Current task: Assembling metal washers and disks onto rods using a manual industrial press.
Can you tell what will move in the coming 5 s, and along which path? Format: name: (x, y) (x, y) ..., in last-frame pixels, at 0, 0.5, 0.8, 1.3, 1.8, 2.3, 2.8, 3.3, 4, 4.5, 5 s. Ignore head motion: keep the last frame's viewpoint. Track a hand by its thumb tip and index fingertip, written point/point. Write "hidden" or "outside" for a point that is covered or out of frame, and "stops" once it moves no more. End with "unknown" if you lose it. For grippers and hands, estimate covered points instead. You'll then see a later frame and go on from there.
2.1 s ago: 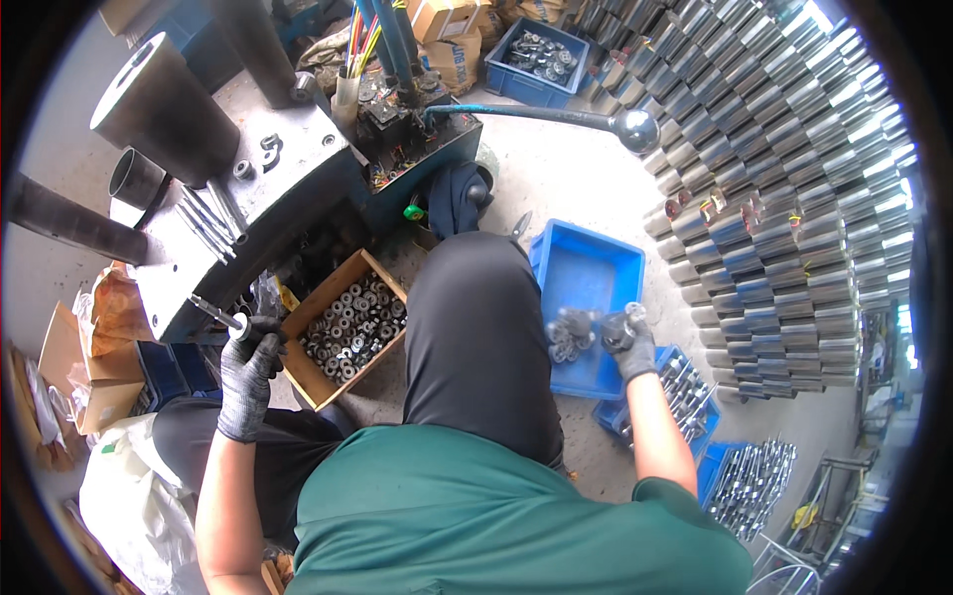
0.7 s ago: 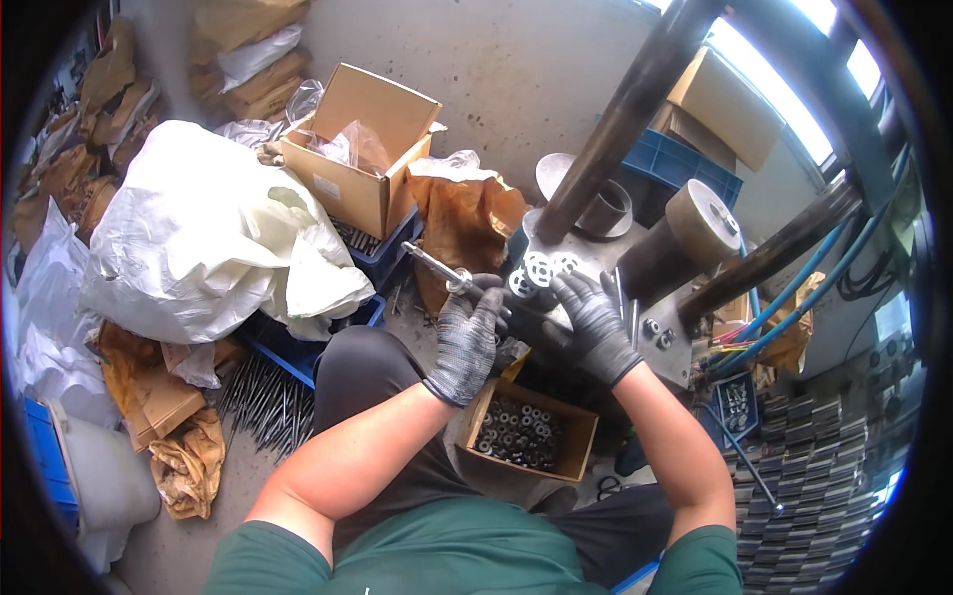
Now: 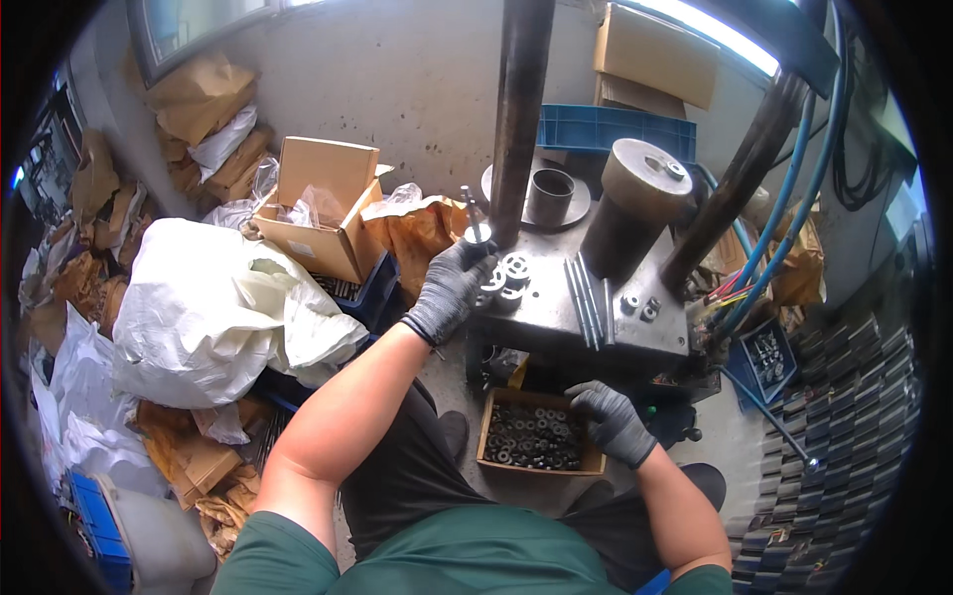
steel rod with fitted disk and washer: (476, 229) (467, 228) (470, 236) (470, 235) (440, 223) (607, 392) (603, 400) (607, 398) (608, 373) (640, 170) (640, 119)
dark steel tube sleeve: (608, 311) (608, 311) (608, 311) (608, 311) (608, 311) (608, 311) (608, 311) (608, 311) (621, 295) (611, 108) (644, 69)
blue press lever with ball knob: (767, 414) (767, 414) (767, 414) (767, 414) (767, 414) (767, 414) (760, 408) (761, 408) (758, 413) (750, 404) (748, 403)
left hand: (495, 261)/(495, 251) (489, 256)/(483, 251) (486, 264)/(479, 255) (482, 251)/(476, 255) (472, 231)/(473, 230) (627, 432)/(624, 426) (619, 428)/(614, 434) (620, 423)/(617, 428) (617, 372)/(615, 381) (654, 171)/(650, 165) (646, 133)/(639, 129)
right hand: (592, 414)/(577, 404) (573, 435)/(573, 423) (569, 450)/(574, 442) (571, 449)/(578, 436) (580, 454)/(585, 436) (767, 400)/(768, 385) (778, 434)/(790, 407) (783, 433)/(783, 425) (783, 427)/(784, 418) (767, 418)/(776, 408) (757, 429)/(765, 415)

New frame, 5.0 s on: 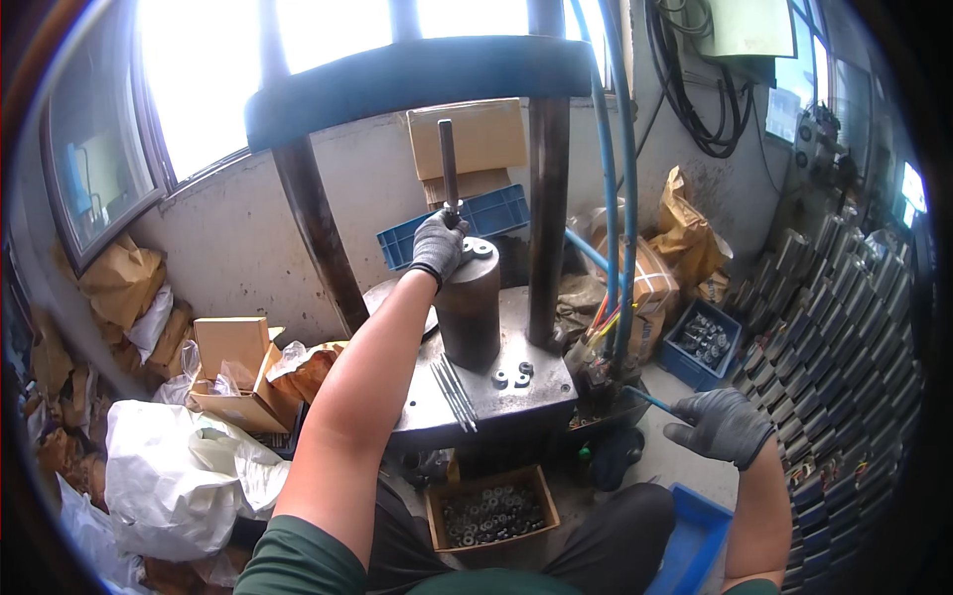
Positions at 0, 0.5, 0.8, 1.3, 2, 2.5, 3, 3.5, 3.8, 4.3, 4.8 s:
dark steel tube sleeve: (448, 162) (448, 160) (460, 155) (461, 154) (464, 155) (467, 157) (466, 160) (465, 156) (461, 157) (462, 162) (462, 166)
blue press lever with ball knob: (664, 406) (666, 413) (665, 435) (666, 434) (667, 425) (673, 430) (685, 353) (678, 433) (675, 432) stops
left hand: (462, 223)/(458, 222) (465, 219)/(462, 220) (468, 215)/(464, 213) (470, 214)/(465, 214) (474, 213)/(469, 215) (477, 215)/(468, 215) (473, 214)/(454, 212) (464, 203)/(468, 205) (462, 203)/(468, 208) stops
right hand: (669, 431)/(680, 412) (675, 456)/(682, 437) (672, 507)/(684, 498) (674, 500)/(685, 497) (692, 473)/(691, 464) (691, 489)/(692, 483) (726, 268)/(725, 255) (693, 504)/(694, 490) (688, 501)/(692, 492) (690, 498)/(690, 490) (695, 486)/(693, 474)

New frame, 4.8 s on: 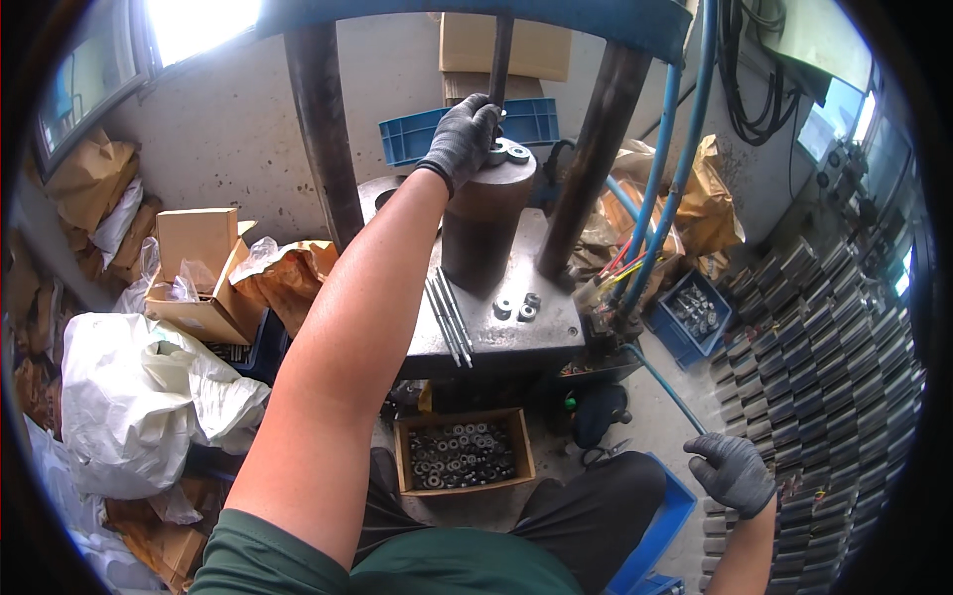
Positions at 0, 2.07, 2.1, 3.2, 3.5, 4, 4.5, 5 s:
dark steel tube sleeve: (500, 61) (503, 71) (504, 71) (513, 68) (509, 68) (506, 68) (414, 74) (460, 56)
blue press lever with ball knob: (672, 396) (698, 333) (692, 337) (715, 400) stops
small thick metal washer: (532, 300) (532, 300) (532, 300) (536, 304) (549, 198) (531, 172) (515, 150) (514, 158)
left hand: (494, 105)/(500, 108) (525, 114)/(500, 116) (525, 114)/(499, 116) (521, 107)/(503, 114) (521, 110)/(504, 114) (512, 110)/(495, 114) (473, 88)/(472, 98) (511, 92)/(505, 99)
right hand: (692, 468)/(690, 455) (748, 277)/(744, 260) (749, 292)/(746, 276) (537, 325)/(547, 320) (554, 210)/(556, 198) (513, 157)/(512, 145) (505, 156)/(518, 136) (525, 189)/(528, 174)

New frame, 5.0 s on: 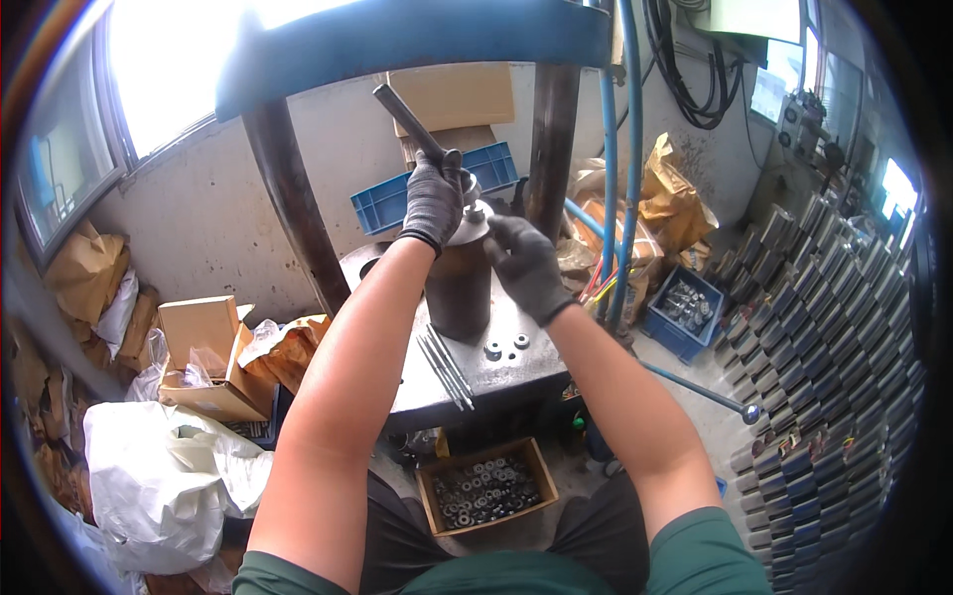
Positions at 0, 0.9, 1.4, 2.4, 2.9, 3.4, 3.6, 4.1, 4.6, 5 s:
dark steel tube sleeve: (411, 125) (429, 110) (459, 98) stops
blue press lever with ball knob: (694, 387) (687, 346) (678, 323) (669, 400) (674, 394) (673, 379) (684, 338) (673, 391) stops
left hand: (463, 150)/(459, 157) (470, 141)/(459, 149) (481, 133)/(467, 142) stops
right hand: (492, 239)/(493, 224) (717, 300)/(722, 279) (701, 245)/(705, 225) (694, 475)/(704, 470) (699, 461)/(694, 442) (706, 414)/(705, 386) (717, 269)/(732, 228) (705, 443)/(698, 430) (701, 450)/(697, 438) (700, 466)/(702, 458)

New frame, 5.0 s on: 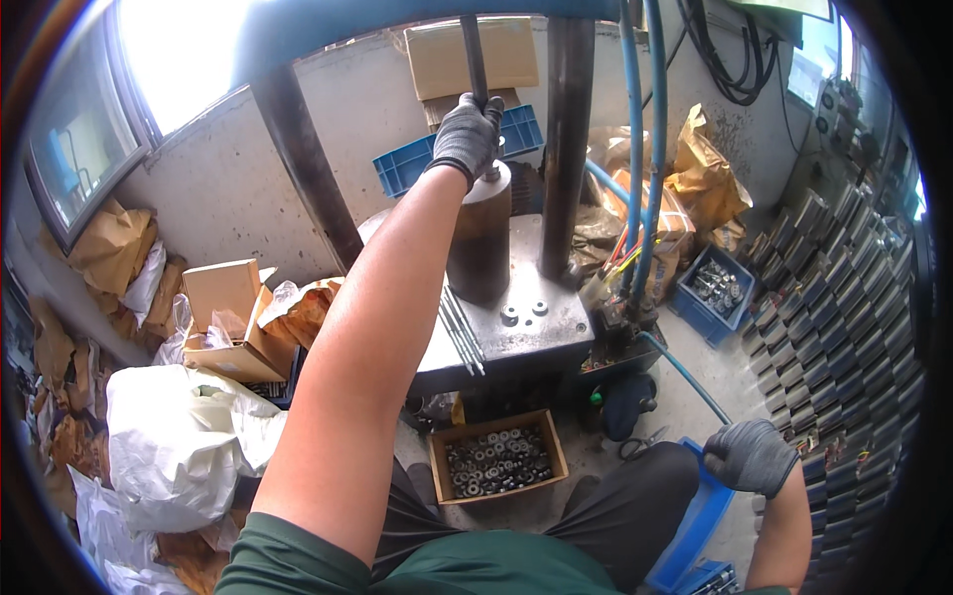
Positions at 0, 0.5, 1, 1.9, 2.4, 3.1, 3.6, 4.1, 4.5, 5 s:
steel rod with fitted disk and washer: (493, 147) (492, 147) (493, 148) (514, 188) (546, 402) (543, 434) (545, 420) (722, 482) outside outside
dark steel tube sleeve: (475, 62) (476, 61) (475, 61) (476, 141) (506, 344) (496, 336) stops
blue press lever with ball knob: (689, 379) (690, 375) (697, 356) (702, 306) (694, 360) (709, 364) stops
small thick metal washer: (491, 174) (491, 174) (491, 174) (544, 357) (559, 426) (554, 483) hidden hidden hidden hidden
left hand: (498, 98)/(484, 109) (498, 99)/(483, 111) (498, 99)/(484, 112) (511, 165)/(512, 160) (537, 364)/(540, 370) (549, 406)/(556, 426) (524, 430)/(537, 418) (510, 464)/(518, 455) (482, 469)/(493, 460) (468, 469)/(474, 459)
right hand: (711, 457)/(714, 450) (715, 446)/(713, 436) (738, 375)/(737, 361) (740, 226)/(742, 222) (736, 354)/(735, 344) (580, 429)/(567, 425) (575, 416)/(542, 424) (716, 496)/(708, 482) outside outside

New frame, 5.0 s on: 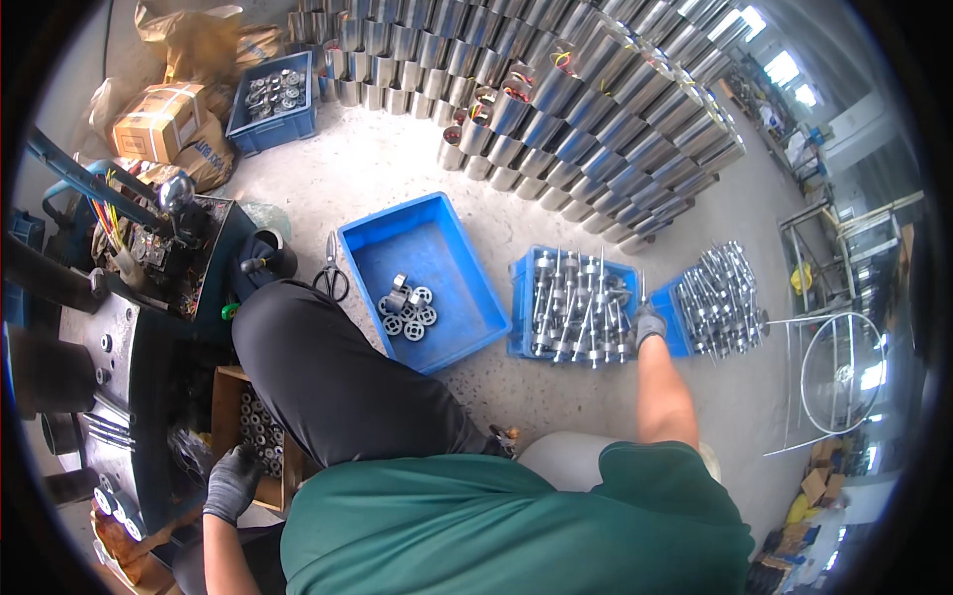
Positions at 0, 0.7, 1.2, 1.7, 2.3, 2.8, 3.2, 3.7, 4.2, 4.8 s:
plain steel rod: (107, 440) (107, 440) (107, 440) (107, 440) (99, 450) (99, 384) (150, 389) (146, 394) (141, 390) (121, 386)
small metal washer: hidden hidden hidden hidden (127, 343) (114, 333) (101, 351) (113, 383) (114, 383) (128, 407)
left hand: (258, 470)/(252, 457) (272, 453)/(263, 445) (185, 433)/(171, 421) (157, 432)/(135, 419) (85, 454)/(84, 445) (122, 413)/(116, 410) (165, 424)/(157, 420) (163, 427)/(154, 424) (162, 426)/(153, 424) (149, 430)/(138, 423)
right hand: (634, 304)/(631, 310) (596, 245)/(594, 231) (206, 326)/(181, 325) (130, 353)/(120, 347) (128, 355)/(125, 346) (109, 323)/(108, 317) (95, 342)/(95, 338) (108, 387)/(112, 379) (109, 385)/(110, 379) (120, 406)/(119, 405)

